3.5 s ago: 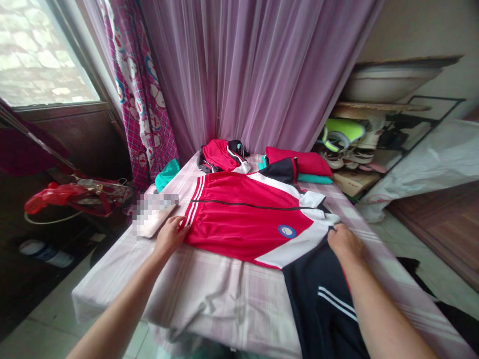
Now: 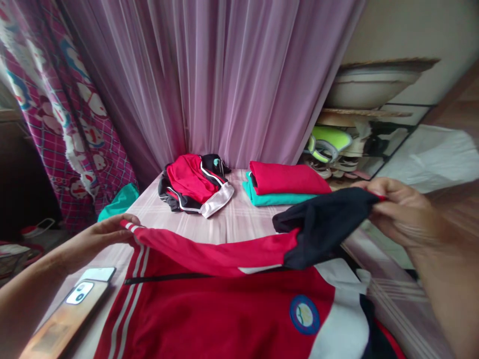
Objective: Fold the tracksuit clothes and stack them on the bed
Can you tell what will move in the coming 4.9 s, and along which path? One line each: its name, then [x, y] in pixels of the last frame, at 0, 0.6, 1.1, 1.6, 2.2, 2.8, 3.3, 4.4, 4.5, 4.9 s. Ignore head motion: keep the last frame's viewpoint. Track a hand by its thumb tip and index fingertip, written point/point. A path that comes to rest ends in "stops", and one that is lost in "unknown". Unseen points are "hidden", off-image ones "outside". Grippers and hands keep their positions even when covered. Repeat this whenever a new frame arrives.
red, white and navy tracksuit jacket: [243, 294] [240, 275] [237, 276] [237, 277] [241, 275] [239, 275] [238, 275] [242, 273] [244, 279] [252, 282]
left hand: [136, 227]/[135, 223] [166, 215]/[162, 218] [158, 222]/[154, 220] [164, 221]/[156, 220] [162, 219]/[153, 216] [163, 219]/[152, 214] [162, 220]/[151, 214] [165, 224]/[154, 216] [170, 236]/[159, 223] [174, 282]/[175, 259]
right hand: [353, 202]/[376, 198] [270, 202]/[263, 193] [243, 210]/[239, 204] [242, 207]/[243, 195] [299, 214]/[302, 210] [304, 218]/[305, 215] [249, 207]/[245, 200] [285, 236]/[284, 225] [279, 248]/[277, 232] [306, 290]/[299, 265]

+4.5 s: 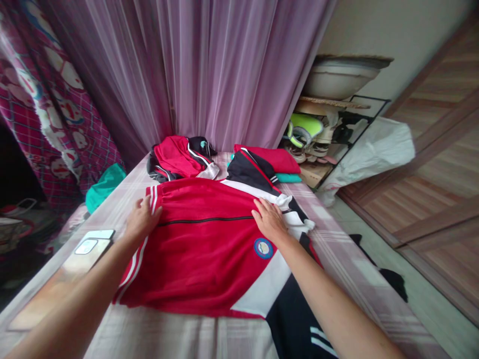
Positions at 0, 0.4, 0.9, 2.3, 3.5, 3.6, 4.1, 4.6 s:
red, white and navy tracksuit jacket: [223, 235] [229, 236] [221, 244] [223, 254] [224, 242] stops
left hand: [160, 206]/[149, 196] [166, 238]/[165, 224] [152, 255]/[157, 243] [113, 317]/[139, 293] [173, 275]/[171, 251] stops
right hand: [252, 212]/[251, 201] [268, 239]/[266, 224] [252, 257]/[246, 249] [235, 322]/[225, 315] [271, 250]/[273, 233] [276, 247]/[278, 232] [275, 237]/[271, 224] [290, 244]/[285, 232]

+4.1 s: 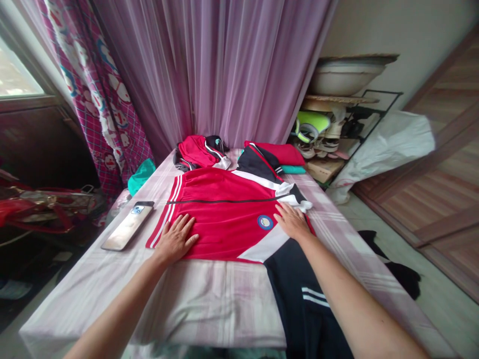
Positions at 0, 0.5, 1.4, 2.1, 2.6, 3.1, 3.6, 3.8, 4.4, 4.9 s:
left hand: [197, 235]/[195, 219] [197, 234]/[195, 218] [195, 234]/[195, 225] [195, 234]/[196, 227] [195, 234]/[195, 226] [181, 236]/[181, 227] [179, 241]/[182, 234] [180, 241]/[182, 234] [180, 240]/[182, 234] [213, 243]/[214, 230]
right hand: [277, 215]/[275, 206] [290, 221]/[287, 213] [303, 218]/[297, 216] [303, 219]/[297, 218] [306, 231]/[300, 229] [315, 234]/[308, 233] [315, 234]/[307, 232] [315, 234]/[308, 232] [313, 230]/[306, 230] [237, 201]/[237, 194]

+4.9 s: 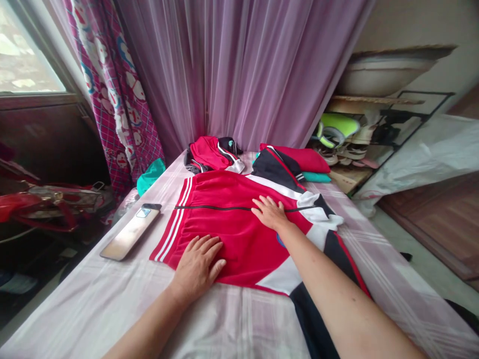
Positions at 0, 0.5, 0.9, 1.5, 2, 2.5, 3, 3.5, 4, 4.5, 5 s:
left hand: [225, 259]/[226, 243] [199, 239]/[204, 230] [178, 231]/[176, 224] [177, 223]/[174, 217] [179, 221]/[174, 223] [173, 217]/[169, 217] [180, 204]/[171, 201] [181, 202]/[182, 196] [204, 205]/[206, 197] [209, 205]/[208, 197] [209, 205]/[208, 198]
right hand: [252, 209]/[252, 200] [261, 208]/[260, 200] [289, 218]/[287, 211] [323, 213]/[325, 214] [325, 214]/[333, 210] [321, 216]/[329, 213] [318, 211]/[327, 210] [322, 210]/[327, 211] [311, 202]/[316, 203] [326, 201]/[329, 195] [258, 176]/[255, 175]

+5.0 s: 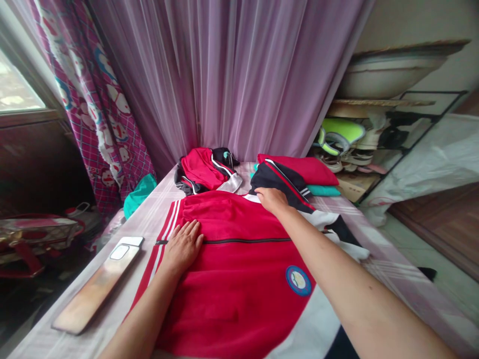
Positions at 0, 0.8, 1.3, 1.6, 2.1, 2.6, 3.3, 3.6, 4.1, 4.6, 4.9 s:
left hand: [202, 234]/[201, 223] [201, 235]/[202, 222] [200, 233]/[202, 220] [255, 246]/[249, 232] [210, 264]/[206, 247] [210, 272]/[204, 248] [197, 263]/[199, 250] [204, 267]/[199, 248] [183, 259]/[183, 242] [186, 262]/[184, 244] [188, 263]/[186, 244]
right hand: [258, 195]/[254, 193] [229, 219]/[229, 207] [295, 236]/[296, 225] [294, 237]/[294, 225] [293, 238]/[293, 226] [233, 271]/[235, 246] outside/[223, 286] [258, 286]/[254, 255] [285, 257]/[283, 235] [305, 248]/[303, 230] [284, 258]/[280, 240]

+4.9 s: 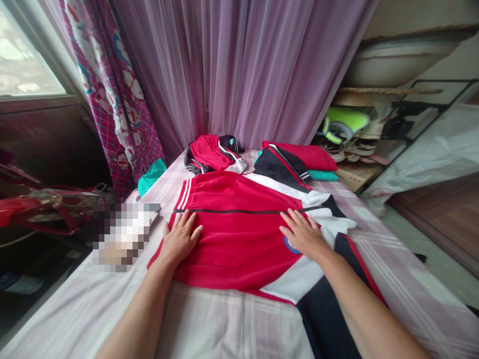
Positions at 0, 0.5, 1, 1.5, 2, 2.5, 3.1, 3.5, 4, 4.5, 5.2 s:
right hand: [281, 228]/[279, 214] [268, 233]/[264, 218] [250, 215]/[246, 202] [257, 189]/[258, 185] [254, 174]/[252, 175] [254, 171]/[255, 173] [254, 194]/[257, 187] [281, 211]/[282, 201] [303, 213]/[299, 206] [323, 221]/[324, 225] unknown

